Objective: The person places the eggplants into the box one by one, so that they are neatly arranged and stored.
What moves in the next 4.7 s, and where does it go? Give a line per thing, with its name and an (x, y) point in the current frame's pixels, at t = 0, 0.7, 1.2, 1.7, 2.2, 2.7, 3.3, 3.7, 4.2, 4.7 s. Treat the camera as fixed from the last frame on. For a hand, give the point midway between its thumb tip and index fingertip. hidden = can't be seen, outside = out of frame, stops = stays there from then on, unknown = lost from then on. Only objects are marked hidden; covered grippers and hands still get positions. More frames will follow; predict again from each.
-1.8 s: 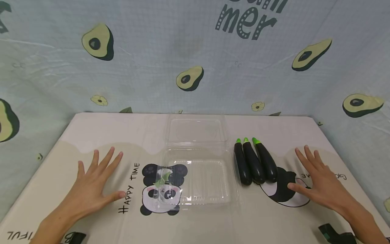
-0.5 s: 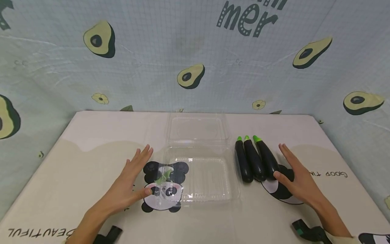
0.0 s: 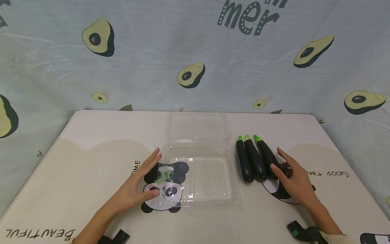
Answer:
dark eggplant with green stem: (268, 157) (267, 156) (267, 155) (269, 152) (272, 147) (271, 137) (259, 132) (249, 129) (232, 132) (216, 141)
right hand: (272, 158) (268, 162) (270, 161) (272, 159) (276, 154) (275, 144) (265, 138) (256, 137) (239, 138) (222, 145)

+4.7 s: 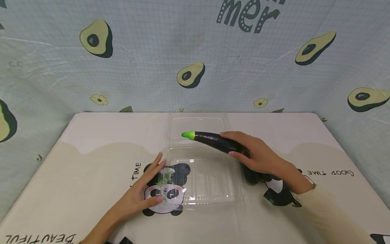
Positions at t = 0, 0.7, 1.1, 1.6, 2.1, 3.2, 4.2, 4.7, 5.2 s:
dark eggplant with green stem: (217, 142) (205, 153) (202, 158) stops
right hand: (224, 145) (213, 156) (209, 160) (208, 161) (209, 161) (209, 163) (211, 161) (224, 153) (249, 153)

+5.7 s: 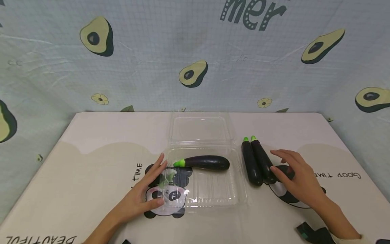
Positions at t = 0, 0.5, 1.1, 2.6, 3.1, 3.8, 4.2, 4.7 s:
right hand: (270, 161) (273, 165) (272, 168) (267, 169) stops

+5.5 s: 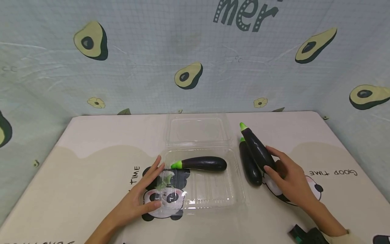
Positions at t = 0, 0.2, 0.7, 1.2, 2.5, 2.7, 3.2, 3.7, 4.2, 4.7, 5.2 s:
dark eggplant with green stem: (258, 149) (252, 146) (237, 148) (227, 152) (204, 175) (203, 175) (200, 174) stops
right hand: (264, 159) (258, 157) (246, 158) (236, 159) (215, 177) (213, 177) (209, 176) stops

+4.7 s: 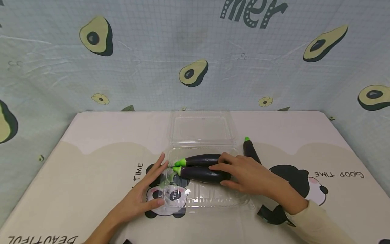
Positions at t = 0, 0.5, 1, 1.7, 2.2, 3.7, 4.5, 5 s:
dark eggplant with green stem: (250, 152) (250, 152) (250, 152) (250, 152) (250, 152) (250, 152) (253, 161) (254, 160)
right hand: (213, 177) (213, 177) (216, 174) (234, 160) (250, 157) (256, 162) (252, 165) (253, 164)

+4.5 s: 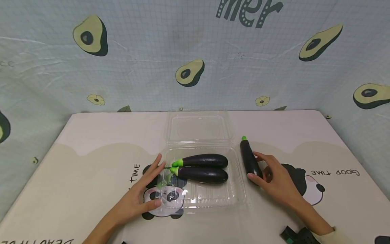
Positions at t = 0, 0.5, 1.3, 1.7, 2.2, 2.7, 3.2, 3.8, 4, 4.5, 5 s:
dark eggplant with green stem: (250, 161) (250, 160) (257, 156) (259, 155) (259, 153) (257, 149) (254, 148) (250, 149) (245, 149) (236, 151) (232, 156)
right hand: (249, 164) (250, 164) (257, 159) (259, 157) (259, 155) (257, 153) (255, 153) (249, 151) (246, 151) (239, 154) (235, 159)

